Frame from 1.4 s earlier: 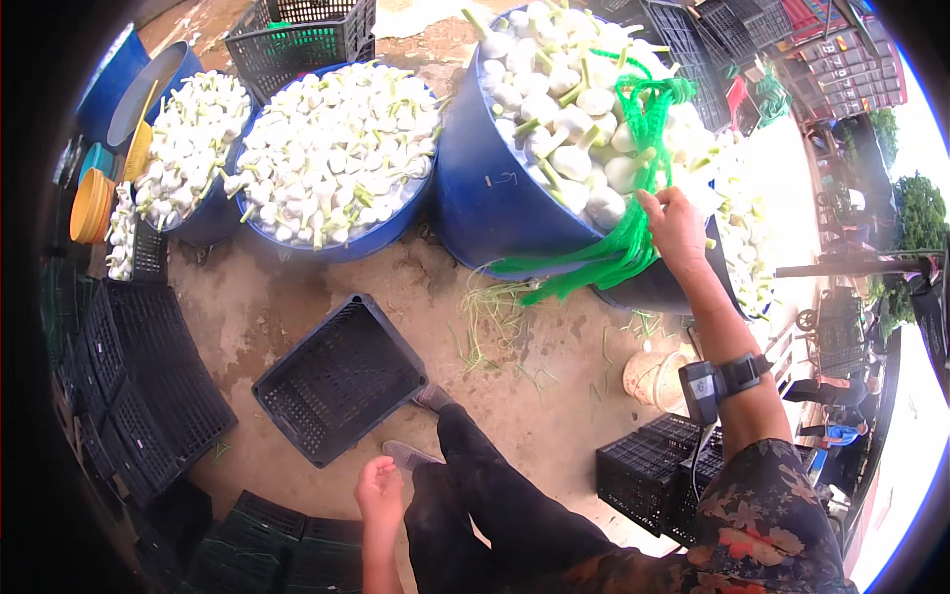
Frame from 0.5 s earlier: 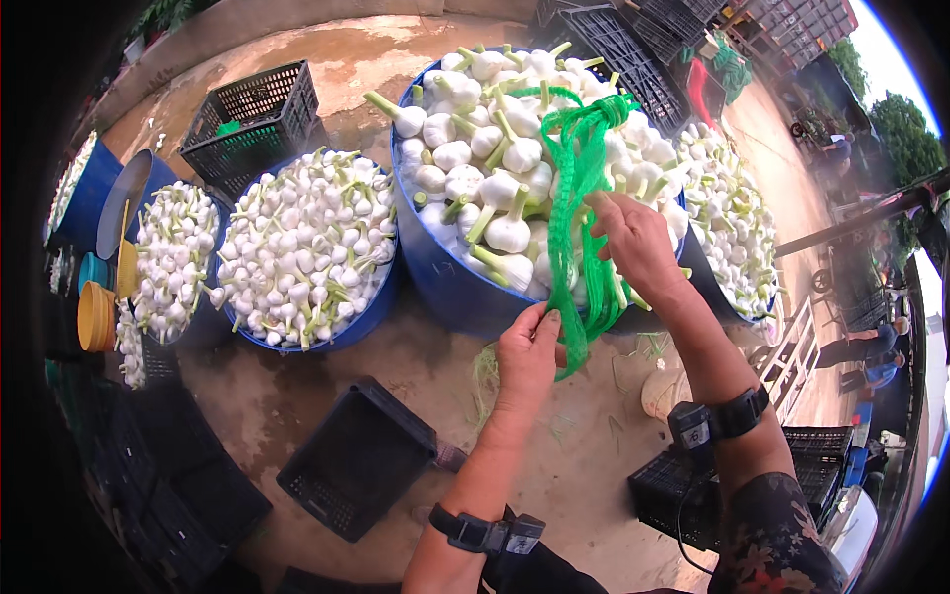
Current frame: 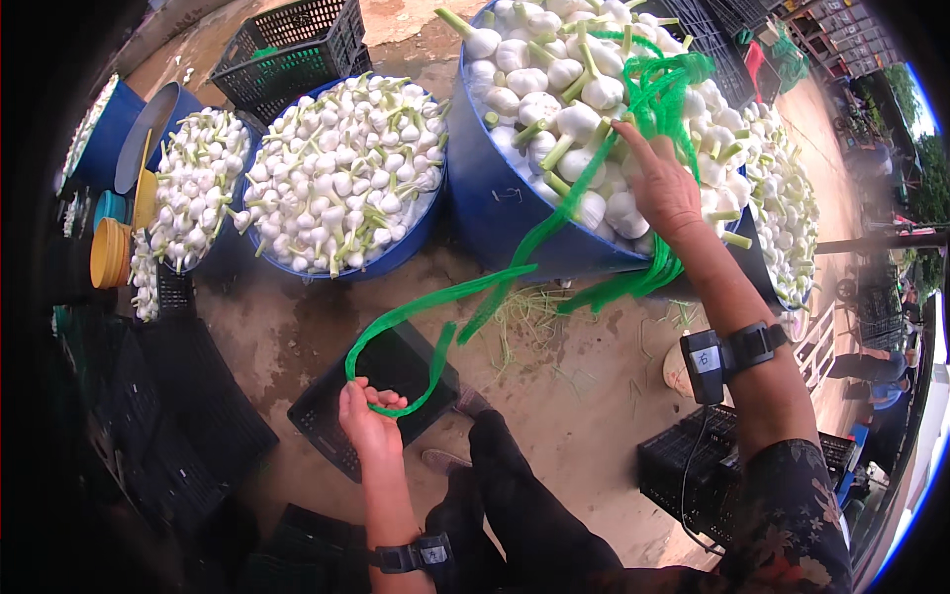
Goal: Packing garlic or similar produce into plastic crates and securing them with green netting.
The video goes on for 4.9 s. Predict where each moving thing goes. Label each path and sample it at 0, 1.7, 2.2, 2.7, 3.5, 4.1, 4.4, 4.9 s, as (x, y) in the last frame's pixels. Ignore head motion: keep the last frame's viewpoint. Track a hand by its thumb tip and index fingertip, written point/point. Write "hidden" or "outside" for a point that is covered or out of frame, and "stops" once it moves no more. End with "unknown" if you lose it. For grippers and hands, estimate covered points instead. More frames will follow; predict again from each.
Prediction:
green mesh net: (389, 319) outside outside outside (453, 458) (412, 466) (345, 486) (345, 528)
left hand: (351, 382)/(363, 380) outside unknown
right hand: (638, 181)/(620, 130) (693, 527)/(696, 524) (728, 410)/(714, 399) (631, 411)/(632, 409) (561, 474)/(561, 471) (639, 373)/(642, 370) (706, 353)/(699, 345) (442, 565)/(433, 560)

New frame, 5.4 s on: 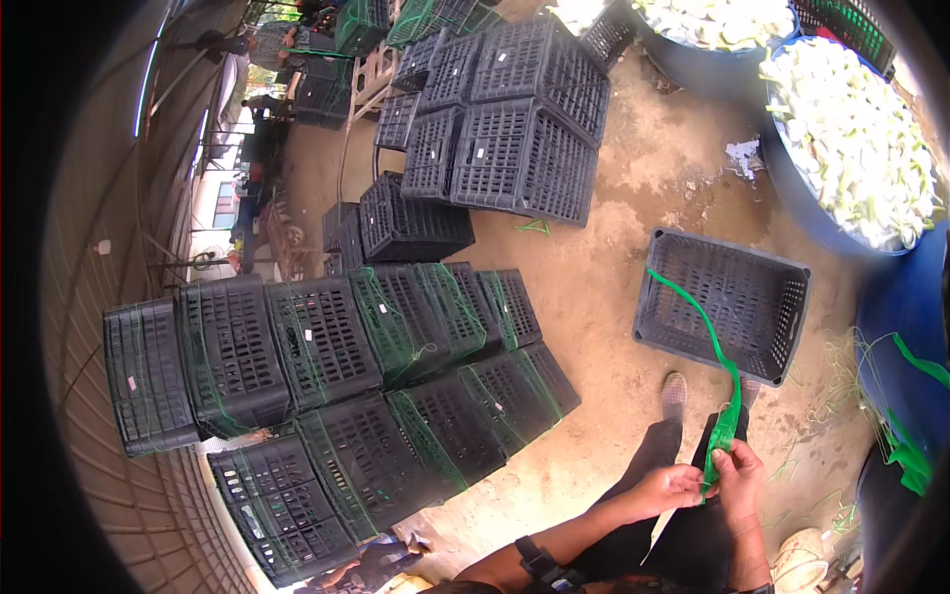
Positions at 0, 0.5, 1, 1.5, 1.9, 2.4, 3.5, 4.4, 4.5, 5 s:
green mesh net: (727, 416) (746, 418) (727, 434) (724, 424) (750, 420) (756, 389) (695, 360) (723, 307) (728, 297) (722, 297)
left hand: (694, 499)/(703, 477) (712, 448)/(714, 441) (717, 461)/(708, 467) (715, 455)/(718, 438) (687, 443)/(690, 440) (613, 353)/(619, 358) (560, 301)/(566, 298) (607, 258)/(603, 261) (621, 239)/(616, 243) (628, 285)/(626, 297)
right hand: (715, 456)/(715, 448) (749, 421)/(755, 404) (762, 445)/(757, 447) (722, 460)/(728, 440) (813, 420)/(817, 410) (867, 413)/(863, 412) (818, 426)/(815, 410) (844, 308)/(841, 331) (841, 289)/(840, 313) (814, 328)/(810, 339)

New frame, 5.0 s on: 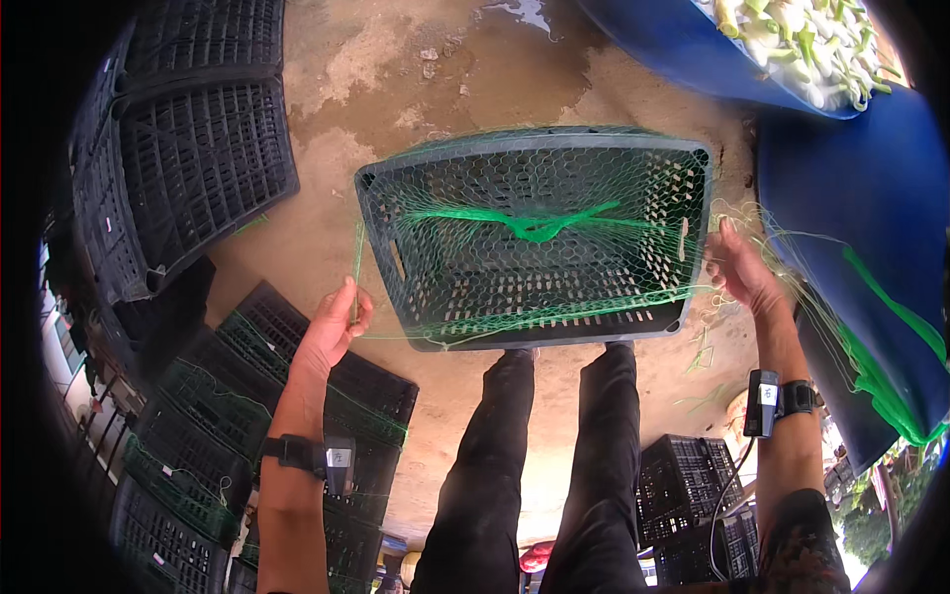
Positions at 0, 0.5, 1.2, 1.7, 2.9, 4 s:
green mesh net: (531, 230) (508, 235) (554, 243) (546, 266) (562, 321) hidden
black plastic crate: (534, 238) (534, 238) (535, 230) (533, 236) (557, 242) hidden
left hand: (356, 283)/(364, 302) (391, 366)/(384, 368) (470, 337)/(461, 339) (413, 348)/(409, 357) (432, 413)/(413, 381) unknown
right hand: (717, 226)/(710, 242) (666, 295)/(653, 291) (668, 305)/(669, 302) (669, 282)/(692, 259) (784, 255)/(779, 228) unknown

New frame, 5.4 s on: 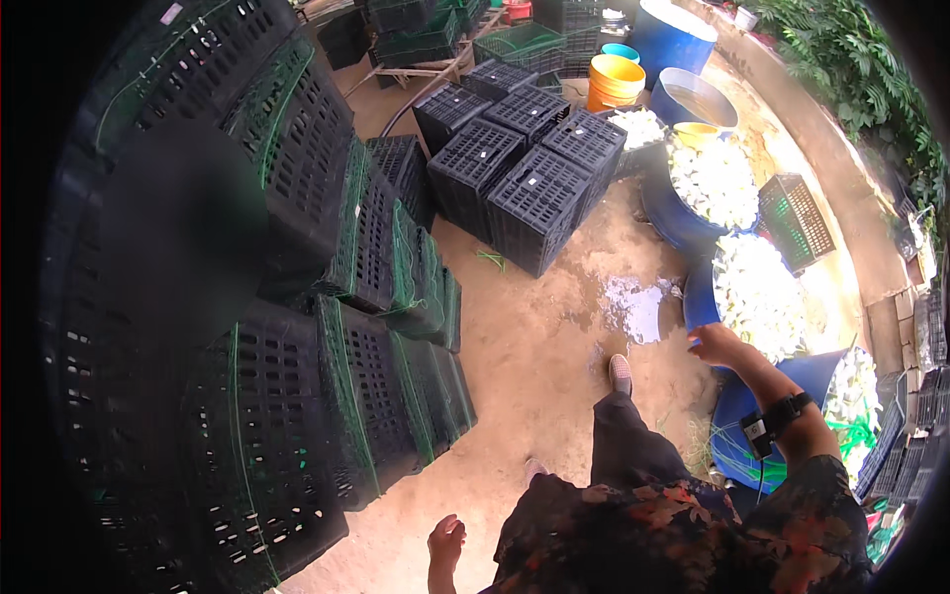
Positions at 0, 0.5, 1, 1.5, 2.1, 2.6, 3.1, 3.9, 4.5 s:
black plastic crate: (475, 171) (475, 171) (475, 171) (470, 160) (509, 171) (523, 255) (523, 286) (518, 283) (523, 291)
black plastic crate: (536, 208) (536, 208) (536, 208) (542, 203) (572, 222) (544, 338) (524, 305) (499, 264) (499, 264)
left hand: (460, 525)/(454, 517) (540, 419)/(530, 417) (567, 240)/(571, 251) (555, 236)/(561, 234) (586, 279)/(589, 278) (559, 340)/(555, 355) (569, 370)/(549, 383) (483, 284)/(454, 295) (468, 298)/(459, 302)
right hand: (692, 351)/(690, 339) (640, 252)/(633, 247) (517, 163)/(511, 160) (456, 152)/(448, 141) (490, 139)/(490, 129) (556, 226)/(534, 231) (552, 208)/(541, 203) (523, 262)/(524, 265) (526, 256)/(528, 258)

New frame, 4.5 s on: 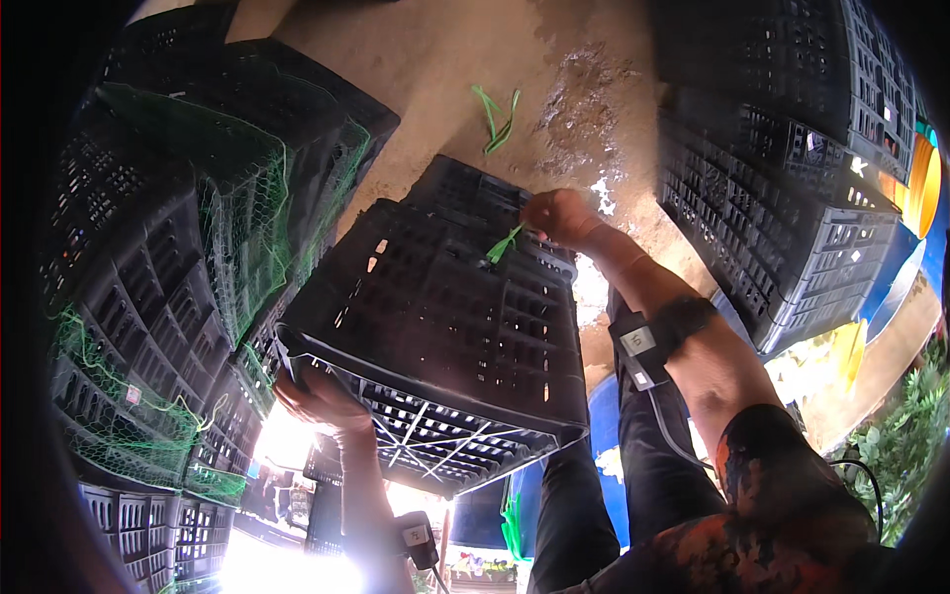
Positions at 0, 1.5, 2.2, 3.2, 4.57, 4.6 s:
black plastic crate: (438, 342) (437, 341) (435, 343) (410, 350) stops
green tie strap: (503, 245) (522, 248) (517, 203) hidden hidden hidden
green strap scrap: (496, 122) (496, 122) (510, 93) (573, 495) hidden hidden
left hand: (312, 366)/(295, 359) (334, 381)/(297, 376) (316, 390)/(287, 382) (482, 545)/(453, 518) outside/(598, 593) outside
right hand: (530, 224)/(529, 224) (632, 174)/(633, 173) (514, 114)/(527, 123) (565, 490)/(559, 487) (446, 550)/(435, 543) (443, 554)/(433, 548)

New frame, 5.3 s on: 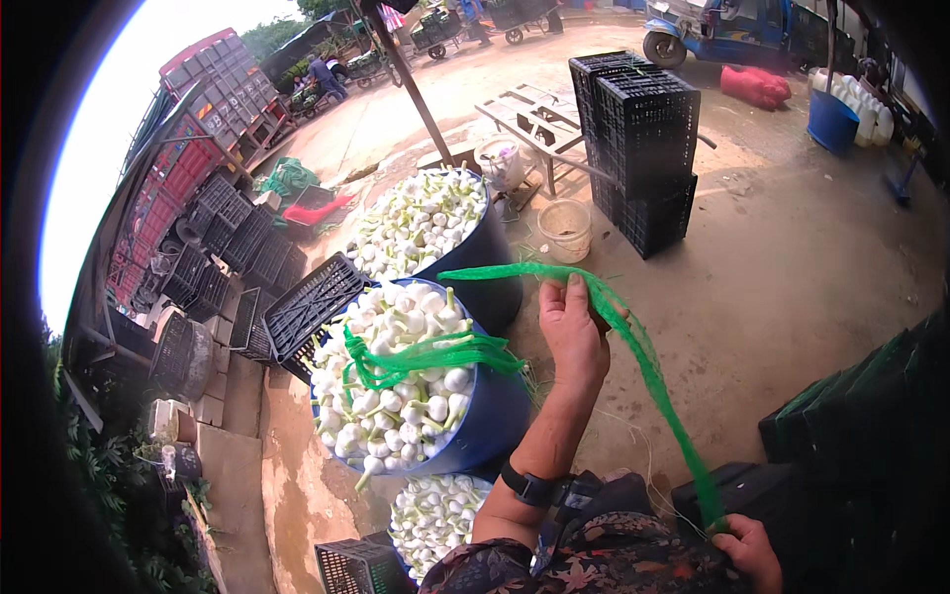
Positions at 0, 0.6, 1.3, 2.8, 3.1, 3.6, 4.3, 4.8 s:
black plastic crate: (750, 505) (750, 505) (750, 505) (750, 505) (744, 539) (815, 545) (735, 562) (742, 564)
green mesh net: (616, 312) (712, 467) (730, 502) (622, 415) (565, 424) (615, 450) (662, 461) (846, 468)
left hand: (576, 274)/(580, 276) (725, 490)/(725, 475) (706, 518)/(717, 512) (606, 383)/(607, 384) (551, 417)/(543, 405) (610, 434)/(608, 442) (677, 410)/(675, 420) (866, 446)/(862, 447)
right hand: (716, 540)/(710, 535) (731, 478)/(737, 471) (762, 486)/(763, 483) (709, 574)/(730, 564) (730, 568)/(734, 566) unknown

